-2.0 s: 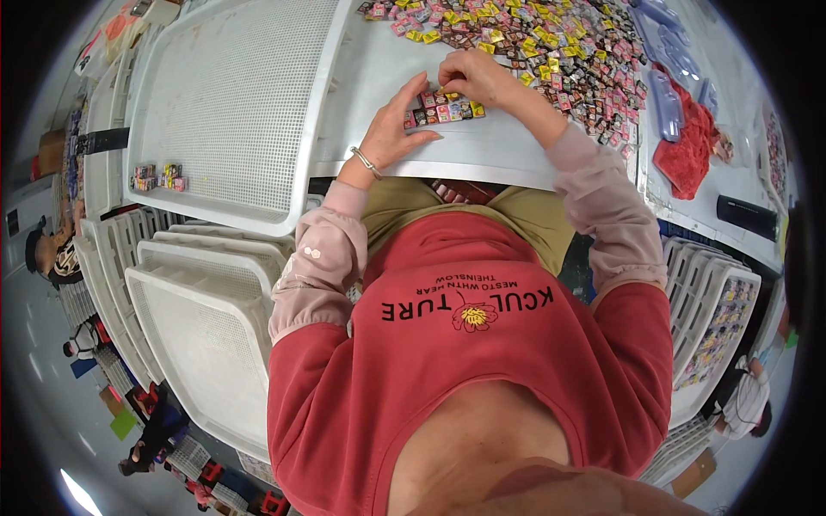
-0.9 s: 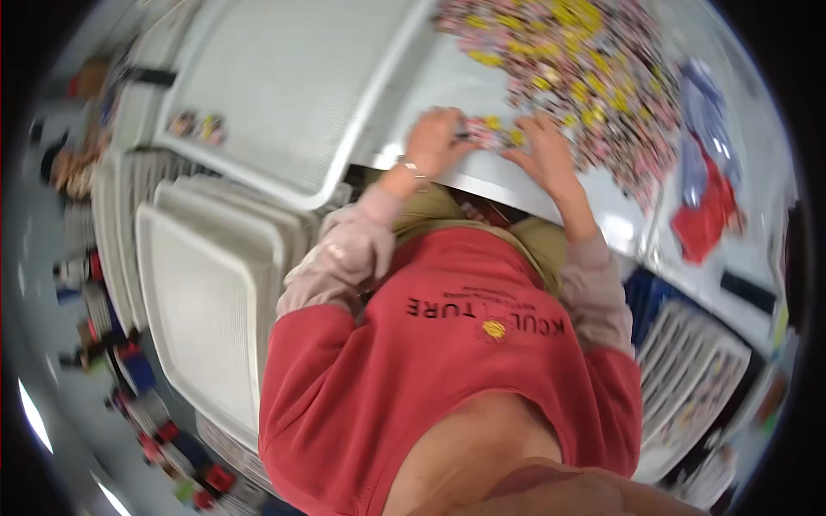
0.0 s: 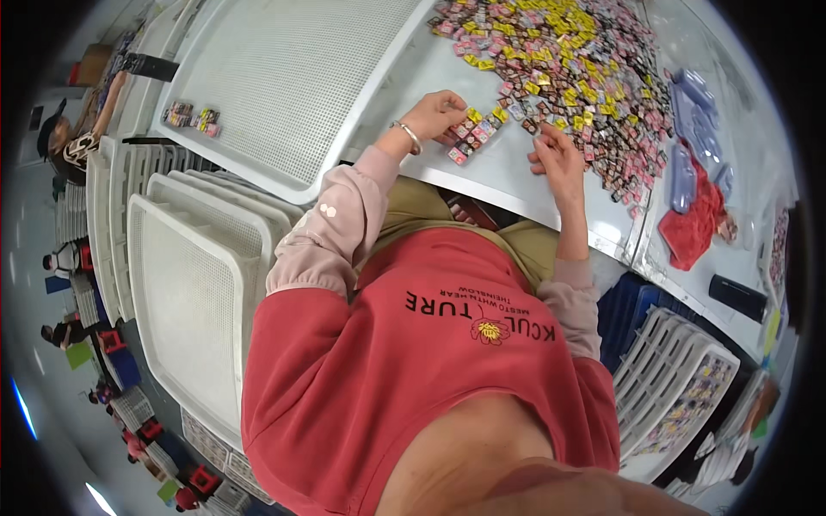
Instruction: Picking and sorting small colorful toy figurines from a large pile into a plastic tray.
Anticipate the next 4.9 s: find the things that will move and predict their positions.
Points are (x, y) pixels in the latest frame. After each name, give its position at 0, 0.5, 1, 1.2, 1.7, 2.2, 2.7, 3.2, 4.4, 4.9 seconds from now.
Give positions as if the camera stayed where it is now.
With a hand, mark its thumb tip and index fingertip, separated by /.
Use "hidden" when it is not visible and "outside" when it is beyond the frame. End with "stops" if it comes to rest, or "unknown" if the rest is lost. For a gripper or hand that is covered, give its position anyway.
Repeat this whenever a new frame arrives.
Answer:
clear blister pack of colorful figurines: (475, 133) (484, 137) (478, 114) (475, 80) (292, 46) (207, 124) (183, 147) (197, 122) stops
left hand: (466, 115)/(464, 114) (482, 114)/(487, 114) (472, 84)/(479, 94) (436, 61)/(458, 68) (282, 43)/(291, 37) (195, 124)/(195, 125) (196, 120)/(184, 124) (381, 28)/(381, 15) (211, 108)/(196, 117) (169, 132)/(165, 137)
right hand: (537, 141)/(541, 124) (522, 114)/(511, 105) (525, 109)/(516, 97) (524, 96)/(521, 82) (501, 105)/(499, 94) (476, 126)/(470, 122) (465, 141)/(461, 135) (514, 120)/(513, 112) (488, 135)/(484, 130) (424, 114)/(420, 110)

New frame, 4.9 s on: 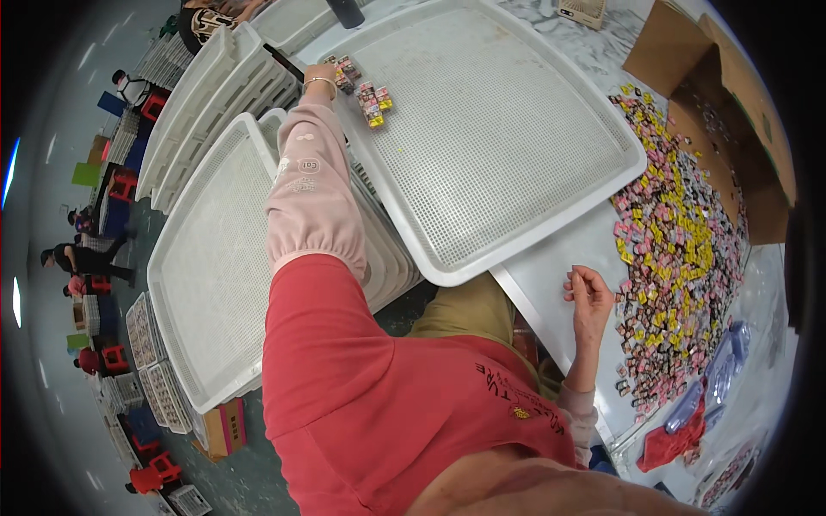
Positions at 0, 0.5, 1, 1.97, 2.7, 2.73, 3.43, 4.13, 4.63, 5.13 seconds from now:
clear blister pack of colorful figurines: (343, 72) (343, 72) (343, 72) (347, 69) (381, 36) (386, 38) (491, 157) (516, 83) (492, 27) (488, 25)
left hand: (331, 76)/(323, 76) (346, 64)/(330, 64) (339, 68)/(340, 69) (349, 64)/(350, 64) (373, 40)/(368, 45) (382, 40)/(379, 46) (486, 138)/(503, 141) (509, 64)/(516, 73) (490, 14)/(473, 19) (485, 13)/(466, 21)
right hand: (572, 270)/(570, 262) (602, 204)/(619, 191) (490, 95)/(489, 92) (349, 71)/(371, 73) (386, 33)/(390, 32) (391, 32)/(395, 32) (509, 149)/(493, 148) (538, 88)/(564, 83) (597, 119)/(614, 103) (597, 130)/(612, 101)

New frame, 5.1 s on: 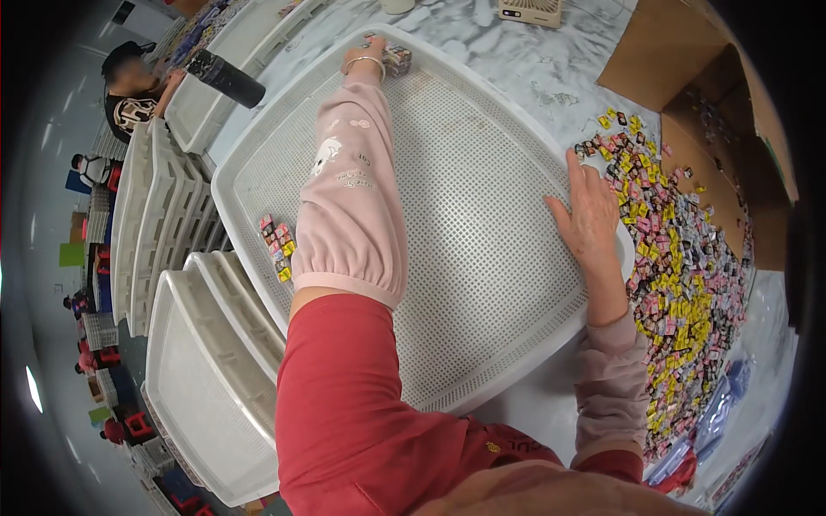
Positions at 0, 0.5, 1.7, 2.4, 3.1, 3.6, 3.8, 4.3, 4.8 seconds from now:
clear blister pack of colorful figurines: (277, 246) hidden (309, 270) (422, 221) (404, 169) (339, 84) (349, 80) (348, 82) (356, 85)
left hand: (383, 41)/(364, 56) (334, 74)/(330, 68) (279, 226)/(264, 199) (408, 192)/(424, 194) (402, 150)/(413, 143) (337, 80)/(313, 86) (343, 75)/(319, 80) (343, 79)/(334, 86) (336, 82)/(338, 83)
right hand: (555, 201)/(575, 153) (561, 167)/(574, 140) (311, 252)/(317, 235) (439, 186)/(430, 176) (466, 160)/(475, 150) (562, 244)/(576, 221) (563, 250)/(575, 228) stops

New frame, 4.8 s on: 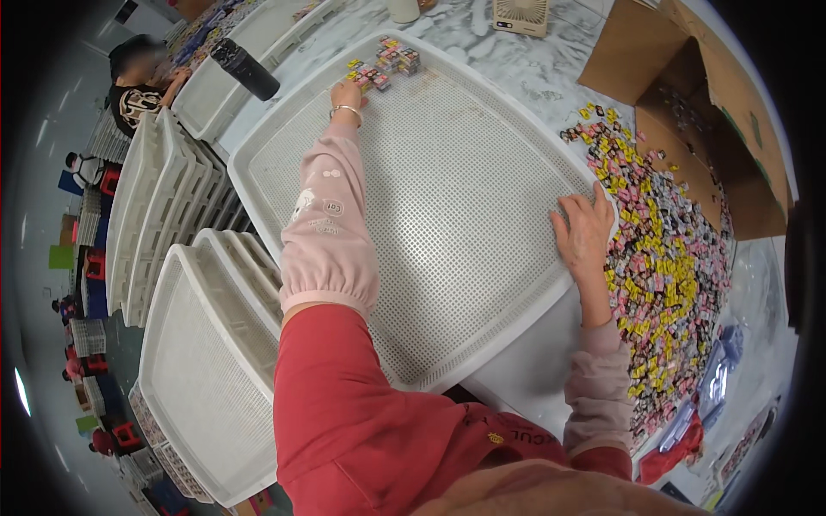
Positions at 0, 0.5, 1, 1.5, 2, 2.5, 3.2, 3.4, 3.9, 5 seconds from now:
large white perforated tray: (419, 204) (416, 197) (412, 183) (430, 204) (433, 251) stops
empty clear blister pack: hidden hidden hidden (684, 422) (589, 421) (566, 418) stops
small dark brown figurine: hidden hidden hidden hidden hidden hidden (571, 329) (549, 328) (531, 363) (526, 357)
small pale figurine: hidden hidden hidden hidden hidden (587, 357) (605, 367) (580, 366) (545, 360) (535, 365)
left hand: (350, 79)/(351, 81) (551, 196)/(542, 167) (502, 307)/(544, 263) (508, 298)/(547, 277) (584, 370)/(584, 357) (548, 354)/(551, 343) (573, 340)/(581, 330) (553, 340)/(561, 332) (528, 373)/(539, 366) (584, 302)/(584, 294)
right hand: (559, 215)/(566, 201) (580, 208)/(583, 195) (659, 394)/(664, 387) (673, 422)/(675, 418) (579, 400)/(576, 392) (591, 366)/(596, 361) (599, 372)/(605, 360) (580, 371)/(584, 361) (551, 363)/(557, 360) (589, 347)/(599, 340)

